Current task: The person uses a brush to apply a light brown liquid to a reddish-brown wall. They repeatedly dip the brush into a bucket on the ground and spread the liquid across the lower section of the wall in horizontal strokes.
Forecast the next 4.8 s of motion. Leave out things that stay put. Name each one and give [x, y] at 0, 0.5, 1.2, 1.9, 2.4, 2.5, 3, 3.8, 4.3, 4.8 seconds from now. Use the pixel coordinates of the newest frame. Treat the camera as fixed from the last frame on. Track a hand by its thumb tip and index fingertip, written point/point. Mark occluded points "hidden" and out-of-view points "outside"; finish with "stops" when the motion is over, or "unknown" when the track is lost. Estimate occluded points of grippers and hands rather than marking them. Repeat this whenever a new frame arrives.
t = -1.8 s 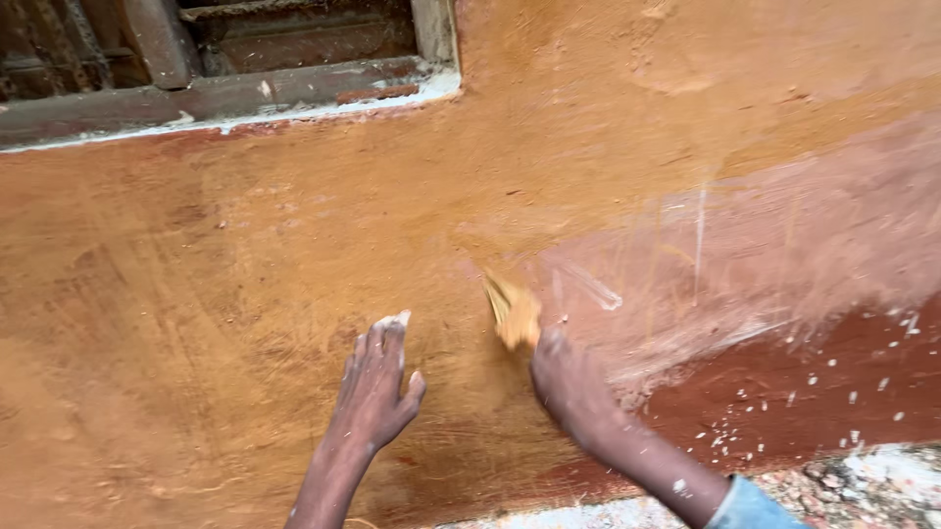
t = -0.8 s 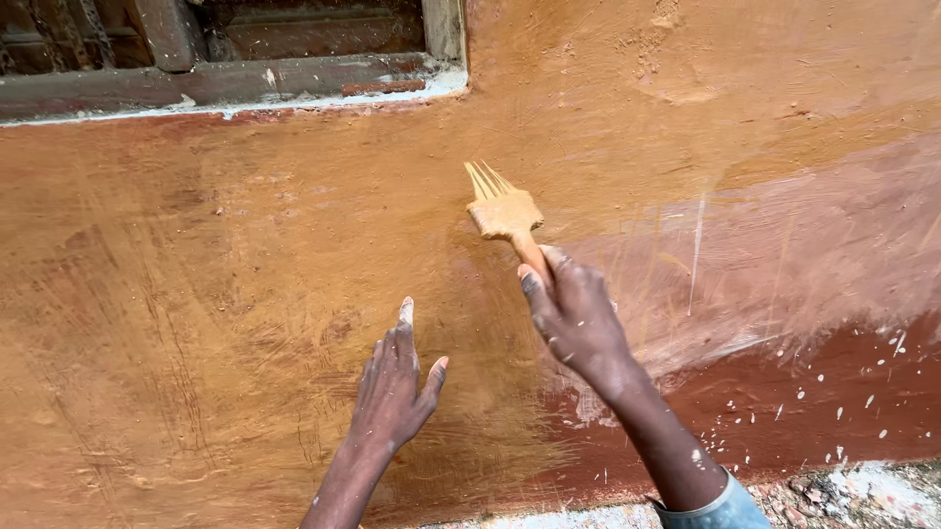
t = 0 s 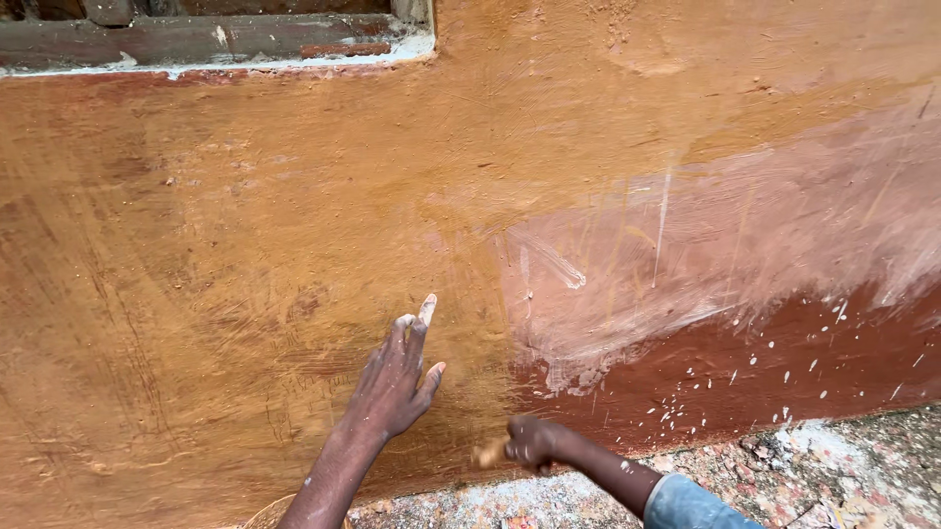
paintbrush with orange handle: [491, 454] [548, 223] [439, 441] outside outside outside [395, 393] [711, 186] [608, 228] [350, 346]
left hand: [440, 365]/[421, 309] [471, 334]/[438, 271] [384, 415]/[378, 383] [271, 517]/[262, 504] [283, 494]/[271, 489] [279, 485]/[267, 476] [296, 337]/[284, 328] [476, 308]/[455, 282] [428, 310]/[405, 300] [271, 302]/[268, 301]
right hand: [497, 455]/[525, 461] [570, 275]/[563, 296] [457, 455]/[481, 461] outside outside outside [433, 397]/[434, 376] [739, 222]/[745, 213] [617, 264]/[624, 266] [364, 360]/[356, 356]

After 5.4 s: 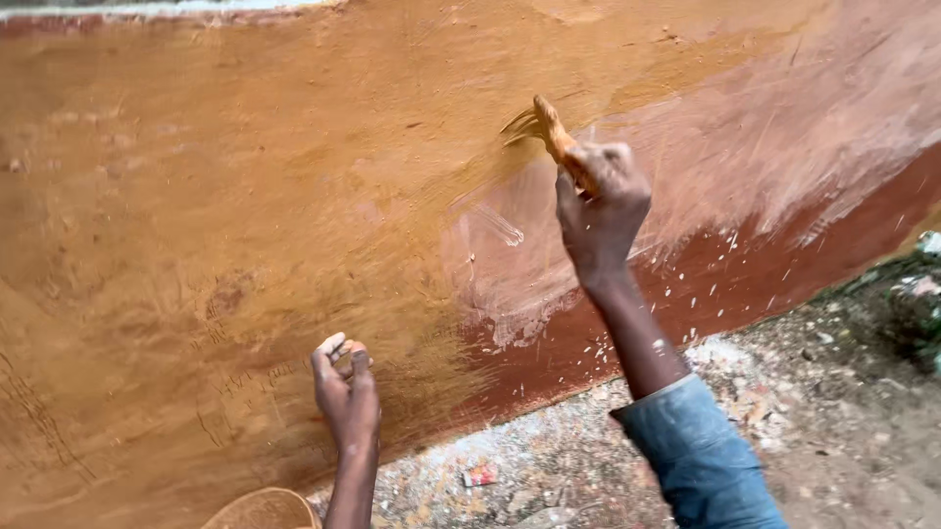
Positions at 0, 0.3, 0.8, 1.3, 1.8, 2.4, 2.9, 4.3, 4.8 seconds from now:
paintbrush with orange handle: [554, 135] [514, 230] [600, 187] [481, 287] [483, 318] [507, 210] [473, 382] [474, 383] [486, 408]
left hand: [356, 348]/[347, 347] [369, 370]/[363, 369] [470, 328]/[451, 320] [421, 329]/[398, 319] [445, 326]/[423, 318] [420, 314]/[403, 307] [425, 323]/[403, 318] [413, 332]/[412, 335] [428, 332]/[427, 336]
right hand: [569, 170]/[569, 151] [513, 259]/[515, 247] [640, 221]/[646, 211] [515, 297]/[510, 296] [512, 320]/[511, 334] [532, 261]/[532, 248] [482, 382]/[490, 390] [485, 395]/[483, 392] [497, 408]/[497, 417]

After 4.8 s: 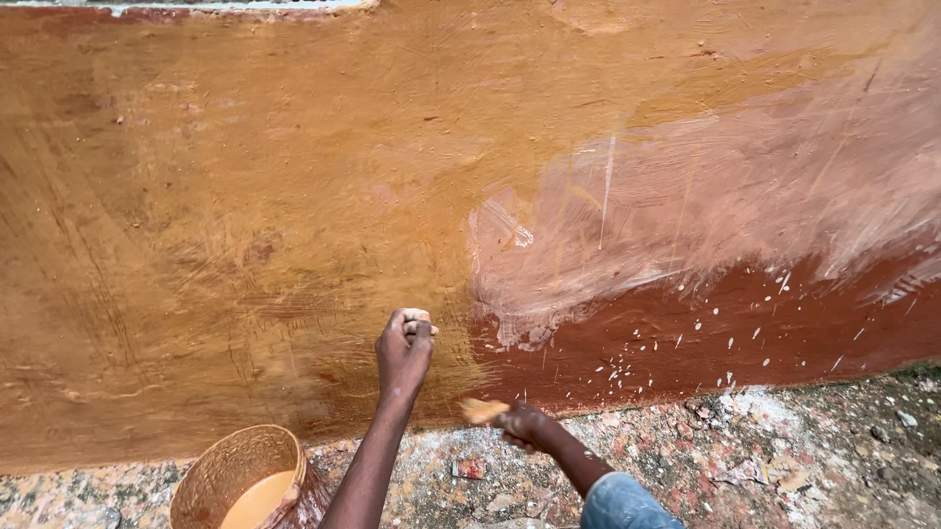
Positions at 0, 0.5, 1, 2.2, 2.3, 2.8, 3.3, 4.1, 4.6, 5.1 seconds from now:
paintbrush with orange handle: [487, 411] [534, 369] [631, 367] [269, 437] [246, 451] [233, 504] [246, 475] [298, 424] [304, 446] [503, 387]
left hand: [425, 318]/[425, 322] [447, 333]/[448, 331] [449, 356]/[450, 355] [173, 452]/[148, 472] [167, 460]/[148, 482] [167, 462]/[180, 478] [179, 450]/[192, 464] [153, 446]/[169, 459] [188, 412]/[200, 419] [389, 369]/[385, 387]
right hand: [497, 414]/[496, 423] [537, 375]/[534, 382] [575, 383]/[578, 397] [294, 445]/[306, 427] [271, 452]/[275, 434] [246, 492]/[256, 481] [257, 470]/[266, 459] [326, 415]/[324, 400] [348, 451]/[355, 456] [512, 403]/[523, 420]

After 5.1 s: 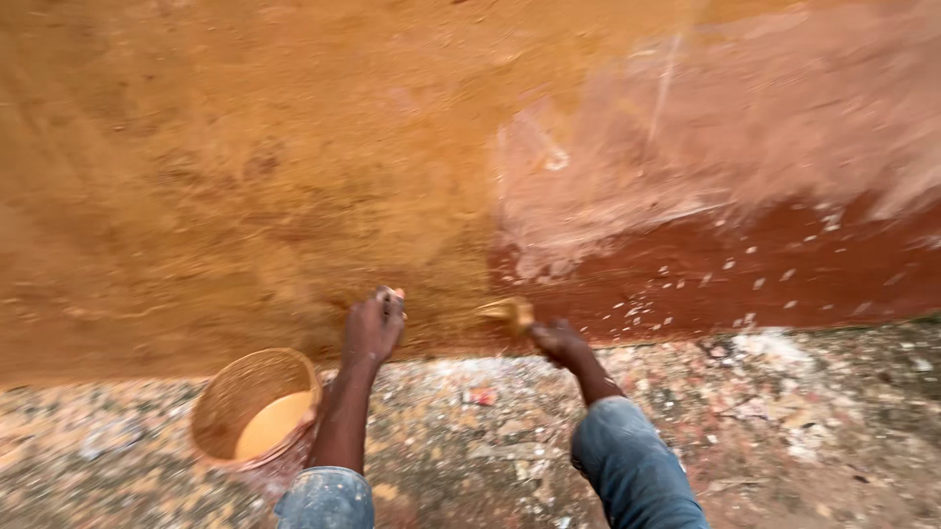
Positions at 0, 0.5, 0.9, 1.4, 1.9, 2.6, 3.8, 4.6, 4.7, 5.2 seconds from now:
paintbrush with orange handle: [516, 314] [679, 331] [464, 341] [574, 308] [654, 313] [536, 307] [533, 319] [553, 323] [511, 336] [561, 319]
left hand: [402, 291]/[398, 309] [491, 299]/[481, 309] [461, 285]/[458, 298] [510, 289]/[505, 289] [507, 307]/[509, 298] [514, 293]/[489, 290] [487, 297]/[473, 292] [486, 297]/[476, 302] [483, 294]/[474, 302] [483, 300]/[475, 294]
right hand: [525, 330]/[535, 347] [650, 347]/[651, 349] [470, 354]/[481, 353] [574, 330]/[594, 341] [633, 322]/[639, 330] [537, 339]/[553, 335] [534, 343]/[546, 341] [549, 349]/[548, 350] [525, 358]/[519, 358] [562, 346]/[556, 349]

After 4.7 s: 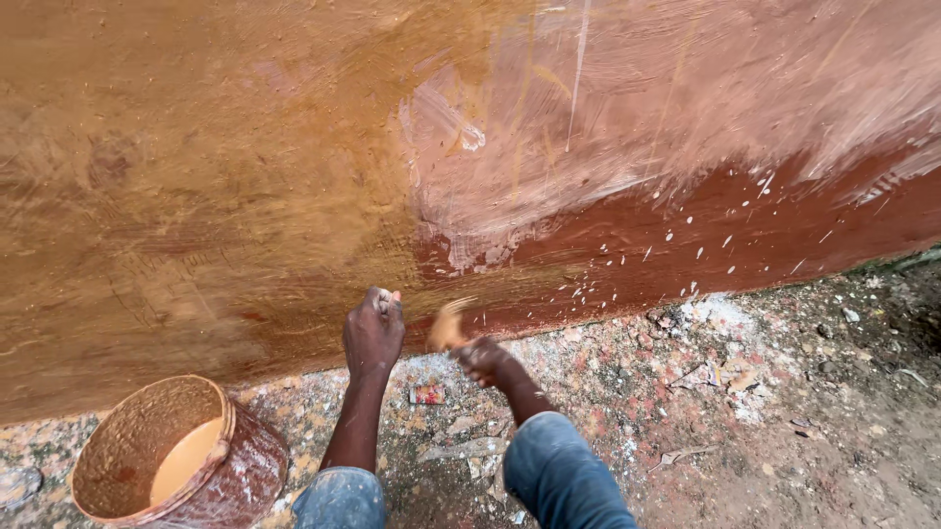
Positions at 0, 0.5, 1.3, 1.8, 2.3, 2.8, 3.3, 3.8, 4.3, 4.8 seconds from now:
paintbrush with orange handle: [447, 332] [499, 310] [451, 339] [509, 305] [527, 308] [436, 337] [594, 316] [440, 350] [567, 304] [487, 313]
left hand: [396, 298]/[387, 307] [400, 302]/[392, 296] [405, 306]/[395, 300] [412, 298]/[404, 296] [405, 300]/[397, 296] [412, 303]/[399, 295] [417, 311]/[405, 300] [425, 309]/[412, 302] [424, 311]/[410, 299] [417, 310]/[401, 301]
right hand: [463, 355]/[457, 355] [501, 338]/[495, 342] [467, 356]/[463, 367] [510, 321]/[519, 341] [518, 323]/[514, 334] [449, 350]/[459, 369] [568, 323]/[564, 336] [451, 366]/[463, 380] [547, 328]/[544, 334] [481, 338]/[479, 342]

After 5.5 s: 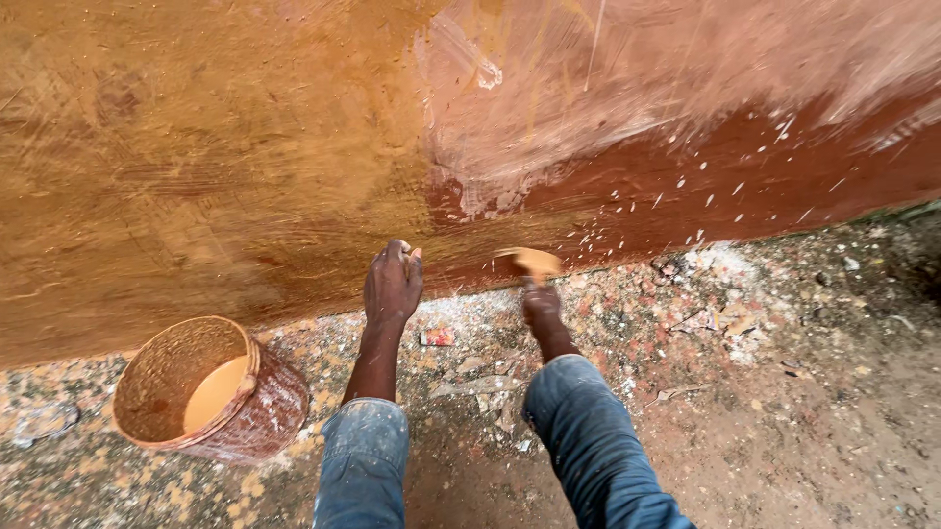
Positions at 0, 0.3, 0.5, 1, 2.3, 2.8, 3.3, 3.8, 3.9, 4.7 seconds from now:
paintbrush with orange handle: [537, 264] [624, 291] [549, 259] [393, 293] [292, 292] [272, 293] [291, 307] [325, 349] [321, 352] hidden
paint-splattered bucket: [209, 389] [209, 389] [209, 389] [209, 389] [209, 389] [238, 373] [274, 366] [318, 359] [318, 361] [312, 354]
left hand: [417, 253]/[404, 248] [422, 255]/[410, 250] [426, 255]/[414, 251] [352, 233]/[342, 236] [134, 371]/[132, 391] [160, 374]/[144, 367] [212, 333]/[217, 317] [317, 299]/[325, 285] [316, 297]/[325, 286] [284, 299]/[271, 273]
right hand: [530, 285]/[525, 289] [579, 291]/[576, 298] [523, 296]/[529, 304] [419, 313]/[434, 300] [330, 310]/[340, 296] [317, 304]/[322, 288] [354, 300]/[362, 300] [369, 353]/[380, 343] [364, 354]/[375, 342] [309, 387]/[312, 384]

